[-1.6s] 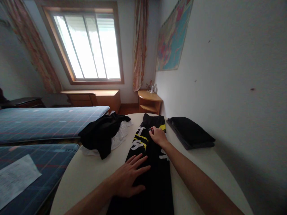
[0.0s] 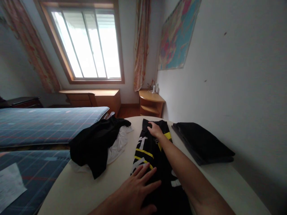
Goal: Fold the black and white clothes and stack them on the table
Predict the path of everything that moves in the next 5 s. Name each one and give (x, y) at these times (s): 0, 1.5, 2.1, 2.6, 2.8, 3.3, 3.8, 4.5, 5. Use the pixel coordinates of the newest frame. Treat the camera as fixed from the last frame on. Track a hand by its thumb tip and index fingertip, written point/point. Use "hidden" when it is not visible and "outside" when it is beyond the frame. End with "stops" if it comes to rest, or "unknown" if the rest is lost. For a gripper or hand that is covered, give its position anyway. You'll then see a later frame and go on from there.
black T-shirt with white and yellow print: (156, 172) (153, 168) (155, 166) (157, 170) (157, 172) (156, 173) (156, 173) (156, 174) (157, 176)
left hand: (152, 213)/(163, 182) (151, 189)/(161, 183) (151, 202)/(163, 183) (155, 204)/(168, 192) (162, 207)/(168, 206) (161, 210)/(162, 212) outside (157, 169)/(160, 161) (160, 159)/(159, 159)
right hand: (148, 127)/(148, 123) (145, 119)/(144, 119) (134, 137)/(140, 130) (160, 136)/(154, 136) (163, 144)/(157, 143) (160, 143)/(156, 143) (158, 143)/(154, 142) (163, 147)/(158, 148) (166, 147)/(161, 147)

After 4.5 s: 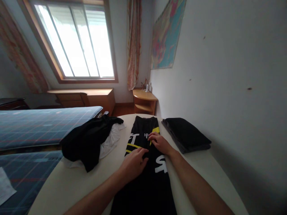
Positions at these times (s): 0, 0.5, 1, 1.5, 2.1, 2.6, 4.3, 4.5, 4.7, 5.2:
left hand: (146, 159)/(149, 152) (149, 151)/(148, 151) (148, 150)/(148, 151) (147, 146)/(146, 140) (148, 146)/(147, 139) (151, 160)/(148, 152) unknown
right hand: (153, 140)/(148, 141) (154, 140)/(151, 140) (154, 141)/(152, 142) (149, 139)/(146, 137) (151, 135)/(149, 134) (150, 139)/(148, 136) (151, 185)/(146, 161) (151, 188)/(146, 163) (149, 195)/(143, 167) outside/(140, 191)

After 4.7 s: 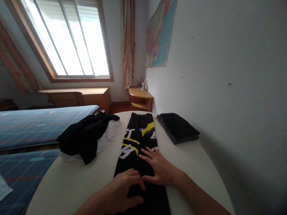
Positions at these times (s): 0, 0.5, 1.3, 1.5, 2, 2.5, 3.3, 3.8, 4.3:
black T-shirt with white and yellow print: (141, 158) (141, 157) (144, 158) (144, 157) (145, 153) (144, 151) (143, 146) (143, 146) (143, 171)
left hand: (140, 202)/(144, 194) (123, 179)/(129, 173) outside outside/(148, 206) (139, 200)/(147, 164) (134, 161)/(138, 164) (129, 158)/(129, 146) (133, 179)/(137, 180) outside/(136, 208)
right hand: (143, 180)/(138, 156) (144, 201)/(136, 176) (158, 212)/(155, 214) (166, 211)/(157, 202) (153, 164)/(152, 163) (164, 174)/(157, 149) (155, 161)/(153, 150) (155, 176)/(151, 177) unknown

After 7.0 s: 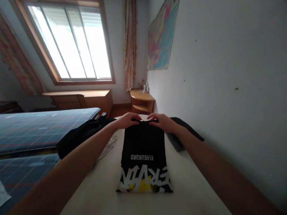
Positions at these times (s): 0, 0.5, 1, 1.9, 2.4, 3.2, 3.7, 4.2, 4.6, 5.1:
black T-shirt with white and yellow print: (144, 156) (144, 159) (144, 157) (143, 156) (142, 156) (146, 170) (148, 189) (147, 186) (147, 185) (147, 174)
left hand: (139, 124)/(141, 121) (136, 130)/(139, 128) (132, 131)/(131, 125) (135, 136)/(135, 128) (134, 152)/(136, 142) (132, 206)/(134, 210) (145, 180)/(149, 175) (138, 157)/(139, 146) (134, 159)/(132, 150) (134, 140)/(135, 137)
right hand: (150, 124)/(147, 120) (150, 128)/(147, 127) (151, 129)/(150, 127) (143, 139)/(142, 134) (144, 183)/(138, 160) (165, 207)/(161, 212) (153, 184)/(148, 173) (156, 159)/(155, 148) (157, 159)/(157, 152) (157, 141)/(157, 139)

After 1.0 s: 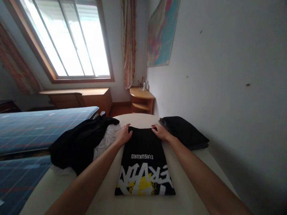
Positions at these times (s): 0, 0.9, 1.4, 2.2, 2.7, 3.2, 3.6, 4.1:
black T-shirt with white and yellow print: (144, 159) (143, 159) (143, 159) (146, 176) (149, 199) (148, 192) (148, 191) (148, 179)
left hand: (132, 132)/(131, 125) (135, 138)/(135, 129) (134, 155)/(135, 143) outside (146, 188)/(150, 183) (138, 160)/(139, 148) (133, 162)/(132, 153) (133, 142)/(135, 139)
right hand: (152, 129)/(151, 127) (143, 141)/(142, 135) (144, 191)/(138, 165) outside (155, 193)/(149, 179) (158, 162)/(156, 150) (158, 162)/(158, 155) (158, 142)/(158, 140)

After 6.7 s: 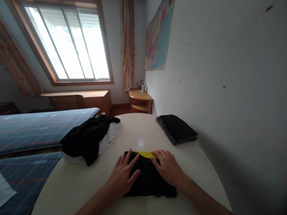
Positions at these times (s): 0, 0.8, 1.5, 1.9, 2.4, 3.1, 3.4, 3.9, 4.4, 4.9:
black T-shirt with white and yellow print: (147, 174) (154, 179) (162, 167) (164, 141) (174, 119) (177, 124) stops
plain black garment: (87, 137) (87, 137) (87, 137) (87, 137) (87, 137) (87, 137) (87, 137) (87, 137) (88, 133) (103, 133)
left hand: (138, 170)/(138, 155) (131, 159)/(132, 148) (143, 190)/(156, 182) (140, 179)/(150, 168) (141, 180)/(147, 162) (142, 179)/(147, 162) (142, 180)/(147, 162) (136, 167)/(141, 156) (95, 140)/(92, 133) (116, 151)/(122, 142)
right hand: (151, 157)/(151, 153) (152, 160)/(156, 161) (162, 152)/(159, 141) (163, 132)/(158, 129) (170, 109)/(168, 107) (175, 117)/(176, 115) (167, 122)/(171, 118) (157, 140)/(159, 132) (156, 145)/(156, 138) (155, 147)/(154, 139)

